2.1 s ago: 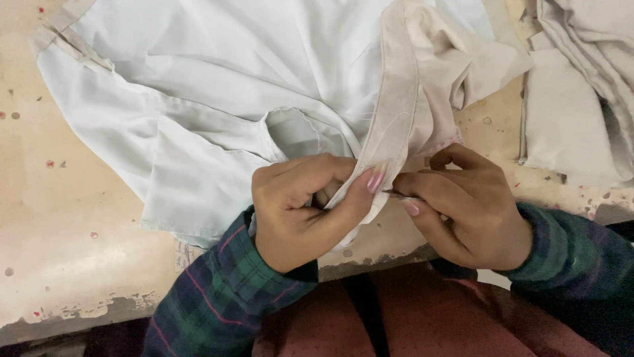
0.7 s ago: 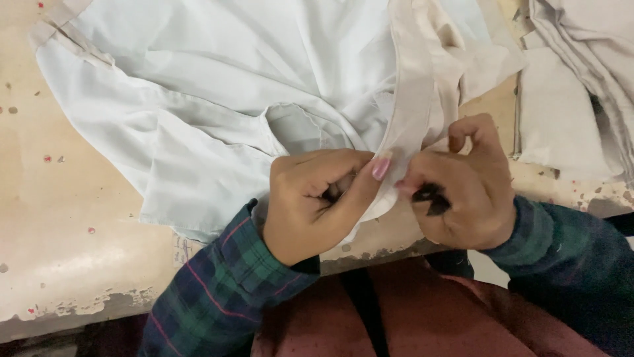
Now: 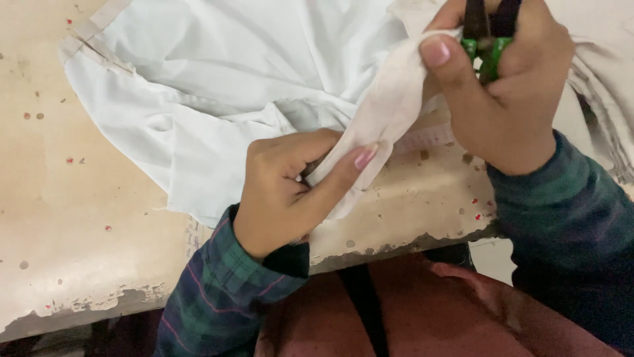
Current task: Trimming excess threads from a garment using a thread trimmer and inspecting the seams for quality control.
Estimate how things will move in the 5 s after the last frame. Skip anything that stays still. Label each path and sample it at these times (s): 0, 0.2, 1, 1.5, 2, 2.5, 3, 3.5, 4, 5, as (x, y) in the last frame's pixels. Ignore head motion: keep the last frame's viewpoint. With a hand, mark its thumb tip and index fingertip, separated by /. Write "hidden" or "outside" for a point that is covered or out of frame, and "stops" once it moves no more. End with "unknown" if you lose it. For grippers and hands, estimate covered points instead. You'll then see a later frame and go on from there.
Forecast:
beige garment with white lining: (302, 89) (303, 84) (297, 75) (298, 78) (298, 79) (295, 79) (293, 78) (293, 79) (295, 80) (285, 80)
green-handled thread trimmer: (487, 42) (462, 44) (399, 151) (395, 154) (394, 154) (382, 172) (376, 252) (431, 178) (428, 194) (365, 191)
left hand: (363, 148)/(325, 190) (353, 137)/(317, 184) (344, 139)/(338, 178) (347, 141)/(346, 174) (347, 143)/(353, 167) (353, 138)/(316, 188) (354, 126)/(303, 178) (358, 142)/(309, 185) (362, 141)/(324, 189) (347, 133)/(324, 188)
right hand: (430, 48)/(434, 45) (420, 40)/(424, 27) (396, 155)/(383, 141) (394, 157)/(384, 149) (393, 157)/(385, 153) (385, 170)/(384, 156) (361, 239)/(372, 219) (386, 164)/(391, 153) (393, 155)/(388, 162) (373, 198)/(358, 185)

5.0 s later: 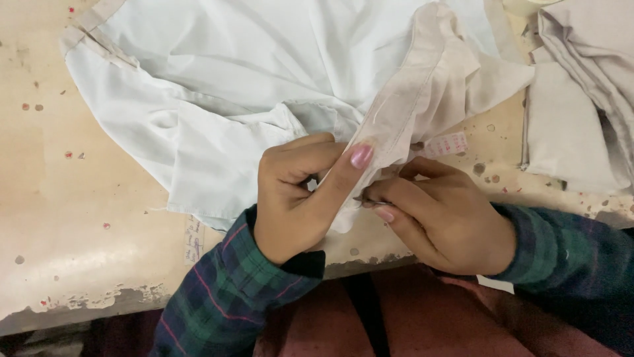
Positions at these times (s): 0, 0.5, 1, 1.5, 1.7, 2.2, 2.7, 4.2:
green-handled thread trimmer: (376, 202) (373, 202) (372, 205) (374, 202) (370, 209) (370, 206) (370, 208) (417, 179)
left hand: (363, 146)/(336, 201) (363, 146)/(336, 198) (364, 147)/(328, 200) (366, 147)/(322, 199) (364, 150)/(319, 201) (366, 150)/(329, 203) stops
right hand: (385, 211)/(369, 195) (382, 212)/(369, 195) (381, 211)/(366, 194) (383, 207)/(369, 196) (383, 218)/(370, 192) (381, 212)/(368, 191) (386, 211)/(368, 192) (416, 184)/(393, 177)

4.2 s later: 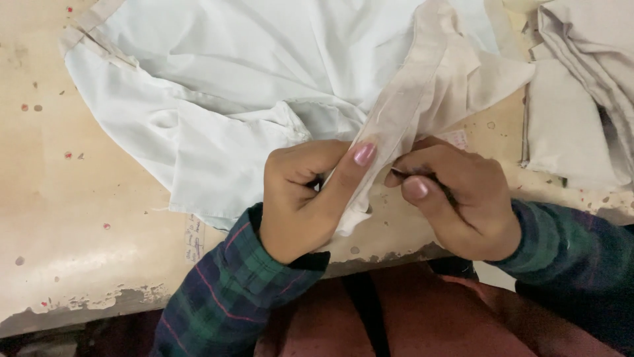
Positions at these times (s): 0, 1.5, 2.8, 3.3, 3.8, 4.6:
beige garment with white lining: (300, 86) (299, 88) (301, 91) (303, 89) (317, 87) (323, 87)
green-handled thread trimmer: (416, 179) (375, 229) (444, 180) (440, 149) (536, 88) (519, 85)
left hand: (368, 145)/(325, 200) (366, 144)/(318, 196) (378, 152)/(335, 207) (353, 146)/(323, 204) (374, 156)/(327, 207) (387, 162)/(348, 211)
right hand: (415, 184)/(393, 177) (381, 202)/(373, 203) (480, 167)/(437, 159) (403, 169)/(395, 118) (490, 87)/(523, 82) (479, 83)/(476, 62)

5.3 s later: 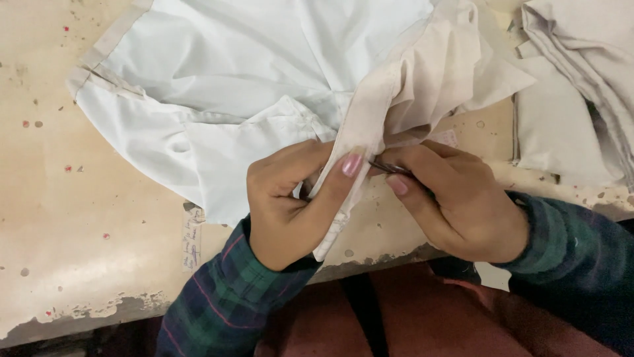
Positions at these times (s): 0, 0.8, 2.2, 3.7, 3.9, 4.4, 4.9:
green-handled thread trimmer: (398, 171) (393, 170) (395, 168) (427, 189) (390, 197) (379, 197) (379, 196)
left hand: (354, 154)/(343, 194) (350, 155)/(321, 202) (354, 157)/(322, 206) (353, 156)/(316, 207) (352, 158)/(351, 195) (349, 161)/(338, 201) (351, 162)/(345, 197)
right hand: (395, 182)/(384, 165) (394, 183)/(384, 160) (394, 175)/(386, 159) (411, 196)/(404, 176) (390, 204)/(371, 192) stops

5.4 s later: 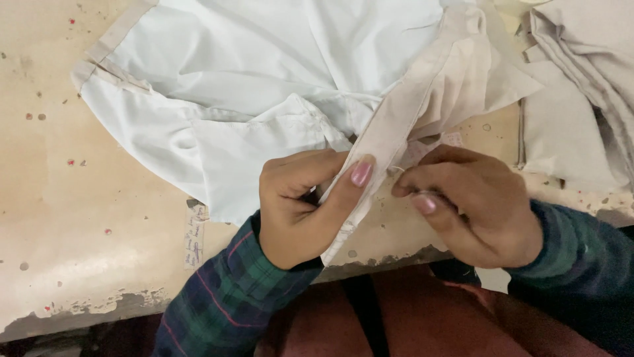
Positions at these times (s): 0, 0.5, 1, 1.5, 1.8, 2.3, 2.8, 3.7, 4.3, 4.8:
green-handled thread trimmer: (424, 192) (405, 179) (404, 178) (407, 180) (392, 209) (450, 186) (447, 184) (373, 205) (367, 213) (365, 212)
left hand: (368, 163)/(352, 200) (366, 163)/(347, 203) (366, 163)/(352, 202) (368, 162)/(333, 212) (370, 170)/(346, 209) (374, 168)/(369, 204) (381, 167)/(374, 198) (357, 157)/(368, 176) (349, 152)/(364, 150) (351, 155)/(363, 139)
right hand: (424, 196)/(401, 186) (409, 187)/(398, 174) (408, 187)/(398, 169) (411, 187)/(401, 174) (393, 185)/(396, 180) (396, 183)/(414, 163) (416, 180)/(427, 165) (382, 216)/(370, 196) (376, 224)/(363, 215) (374, 222)/(361, 207)

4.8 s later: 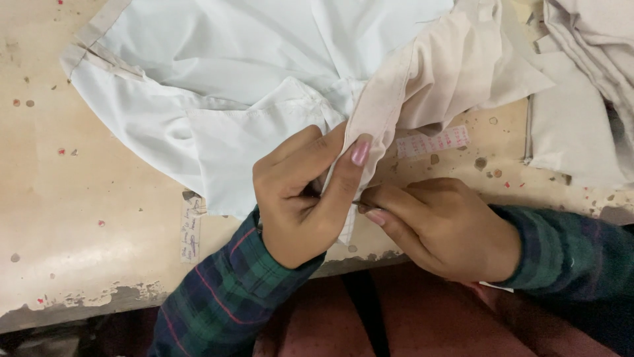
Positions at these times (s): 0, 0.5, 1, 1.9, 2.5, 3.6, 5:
green-handled thread trimmer: (369, 206) (378, 200) (377, 198) (376, 199) (376, 201) (373, 205) (401, 226)
left hand: (357, 145)/(370, 129) (357, 138)/(369, 154) (359, 142)/(370, 162) (363, 143)/(357, 184) (362, 145)/(376, 159) (360, 145)/(368, 173) (377, 155)/(374, 187)
right hand: (378, 217)/(364, 200) (384, 213)/(369, 209) (385, 209)/(379, 206) (384, 210)/(381, 205) (382, 211)/(376, 202) (382, 215)/(369, 202) (380, 227)/(390, 194)

